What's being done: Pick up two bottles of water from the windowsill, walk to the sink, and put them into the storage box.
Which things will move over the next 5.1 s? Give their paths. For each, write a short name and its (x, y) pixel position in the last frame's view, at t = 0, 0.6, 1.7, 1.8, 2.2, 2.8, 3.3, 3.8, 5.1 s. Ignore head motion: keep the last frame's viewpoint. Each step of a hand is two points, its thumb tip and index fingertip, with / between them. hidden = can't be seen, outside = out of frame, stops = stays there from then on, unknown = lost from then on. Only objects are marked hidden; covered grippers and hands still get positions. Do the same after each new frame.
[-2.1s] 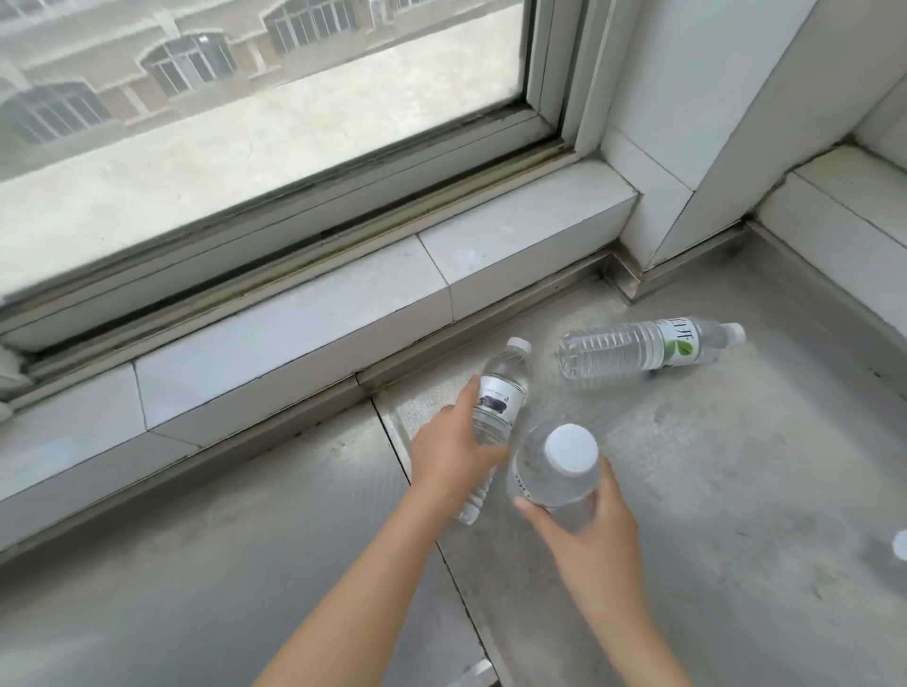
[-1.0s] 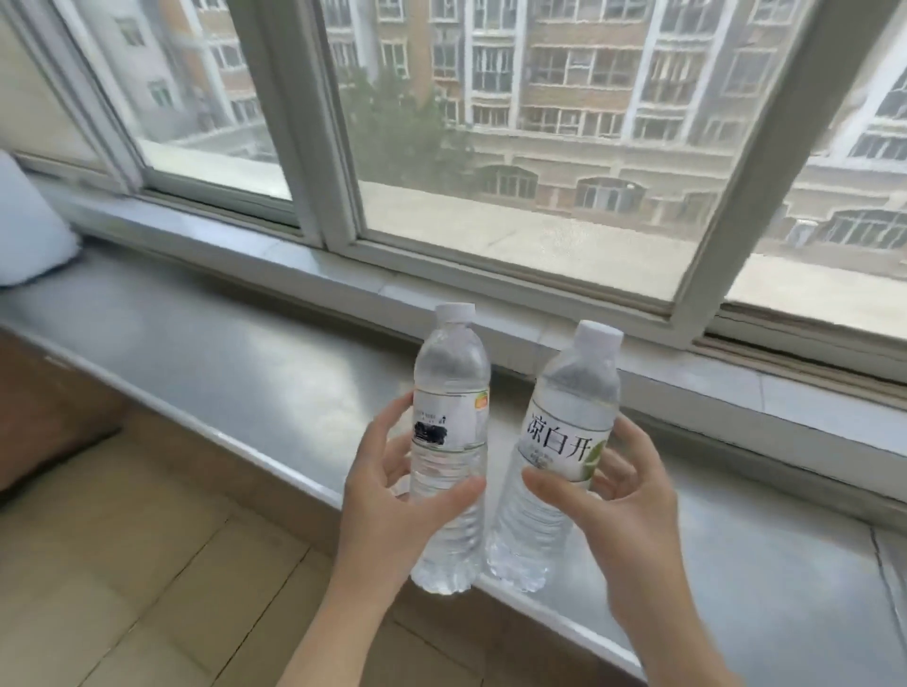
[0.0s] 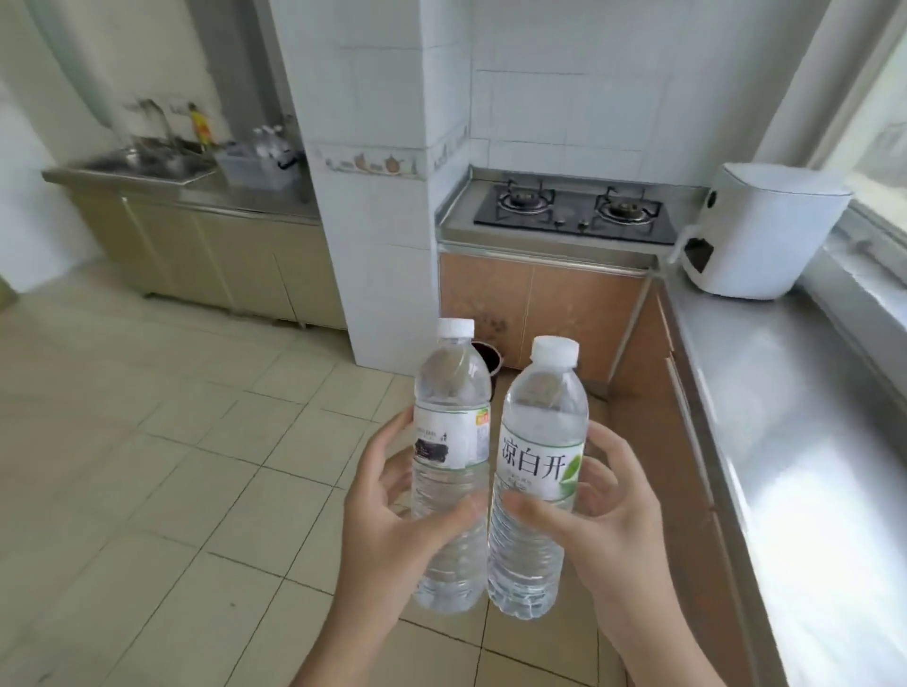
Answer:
water bottle with white and orange label: (451, 465) (286, 316) (232, 179) (229, 177) (209, 149) (226, 132) (253, 131) (261, 156) (262, 161)
water bottle with green leaf label: (537, 476) (331, 293) (260, 159) (255, 156) (228, 135) (237, 119) (255, 113) (264, 141) (266, 146)
left hand: (494, 511)/(427, 409) (300, 316)/(249, 269) (242, 167)/(210, 148) (239, 166)/(208, 148) (212, 139)/(189, 122) (228, 125)/(210, 112) (253, 125)/(242, 113) (260, 149)/(253, 140) (254, 138)/(256, 127)
right hand: (508, 512)/(562, 424) (316, 314)/(342, 265) (257, 171)/(262, 145) (253, 169)/(255, 142) (225, 146)/(230, 124) (233, 128)/(242, 111) (250, 122)/(260, 105) (258, 151)/(266, 134) (254, 133)/(269, 133)

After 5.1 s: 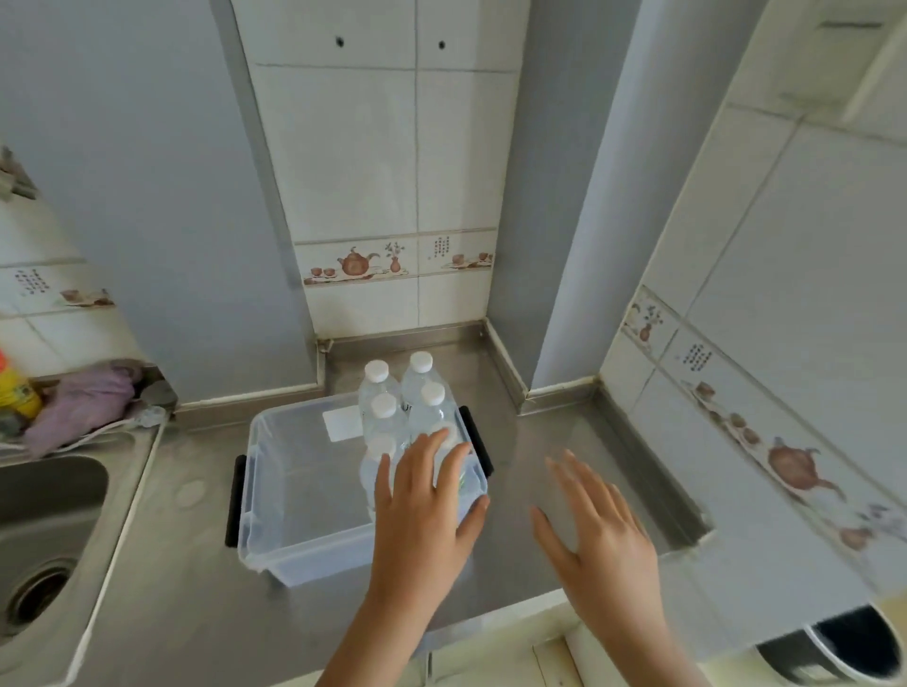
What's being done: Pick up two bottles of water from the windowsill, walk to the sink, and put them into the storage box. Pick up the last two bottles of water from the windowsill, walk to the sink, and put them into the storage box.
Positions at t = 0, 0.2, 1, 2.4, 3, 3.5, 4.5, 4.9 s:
left hand: (482, 497)/(464, 450) (591, 545)/(570, 488) outside unknown
right hand: (537, 511)/(550, 468) (654, 576)/(665, 527) unknown

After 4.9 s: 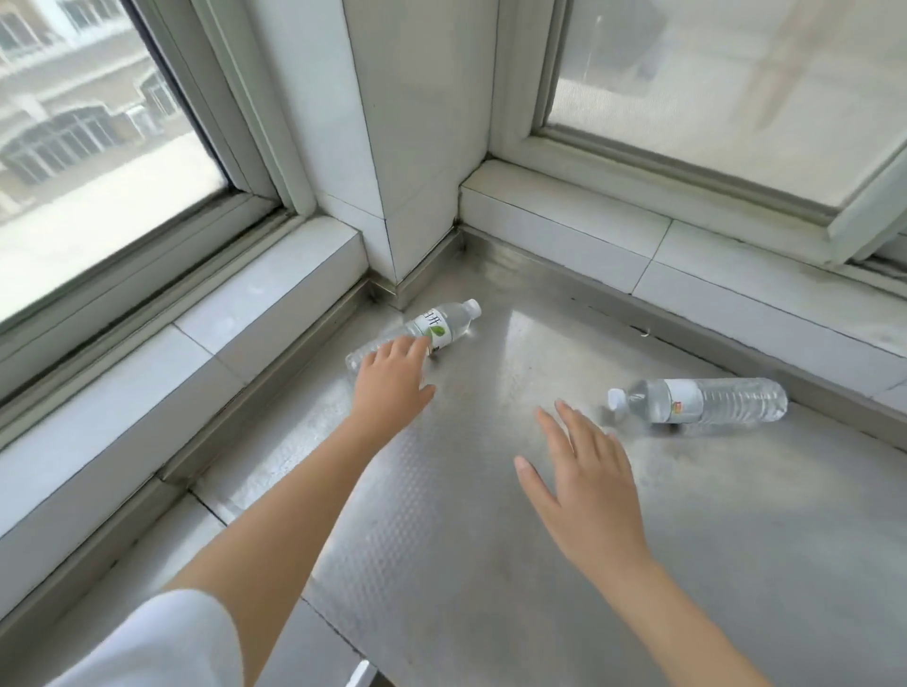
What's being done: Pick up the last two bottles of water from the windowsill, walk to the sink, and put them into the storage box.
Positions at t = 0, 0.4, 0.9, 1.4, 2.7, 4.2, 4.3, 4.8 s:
water bottle with green leaf label: (417, 336) (435, 352) (579, 371) (506, 414) hidden hidden hidden hidden
water bottle with white and orange label: (697, 401) (697, 401) (692, 406) (658, 421) hidden hidden hidden hidden
left hand: (432, 388)/(424, 343) (448, 360)/(442, 312) (618, 390)/(590, 330) (555, 435)/(503, 368) unknown
right hand: (526, 459)/(544, 420) (582, 437)/(589, 386) (706, 445)/(683, 392) (644, 456)/(648, 411) unknown

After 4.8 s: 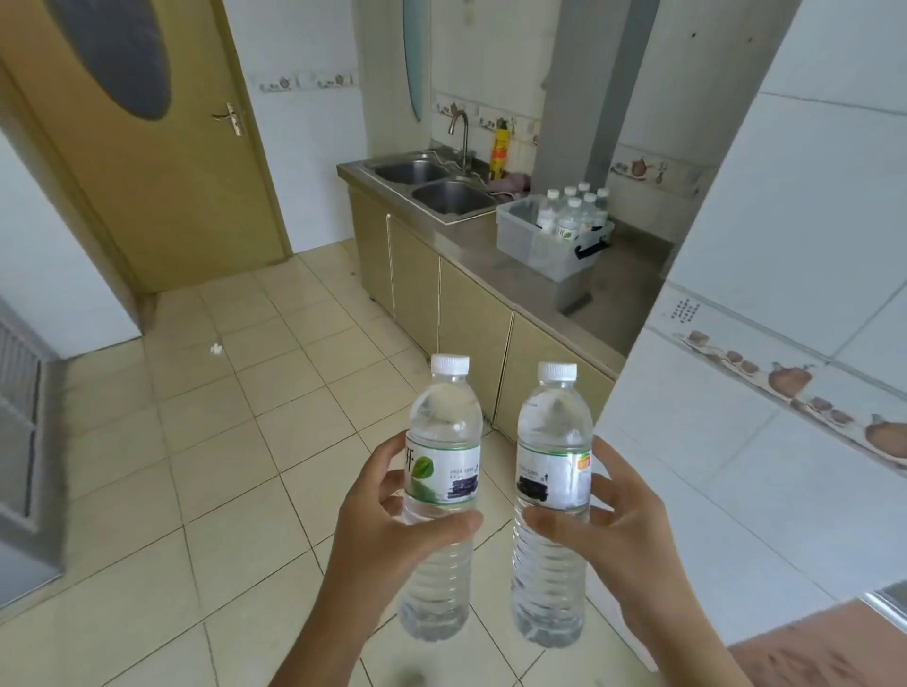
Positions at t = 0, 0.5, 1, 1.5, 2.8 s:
water bottle with green leaf label: (441, 496) (434, 272) (478, 207) (516, 144) (548, 201)
water bottle with white and orange label: (551, 503) (496, 285) (517, 211) (545, 148) (560, 194)
left hand: (480, 531)/(423, 435) (452, 281)/(427, 250) (492, 219)/(474, 191) (523, 158)/(516, 130) (544, 210)/(556, 195)
right hand: (531, 523)/(560, 451) (481, 299)/(504, 256) (506, 224)/(523, 191) (534, 156)/(557, 133) (556, 197)/(570, 186)

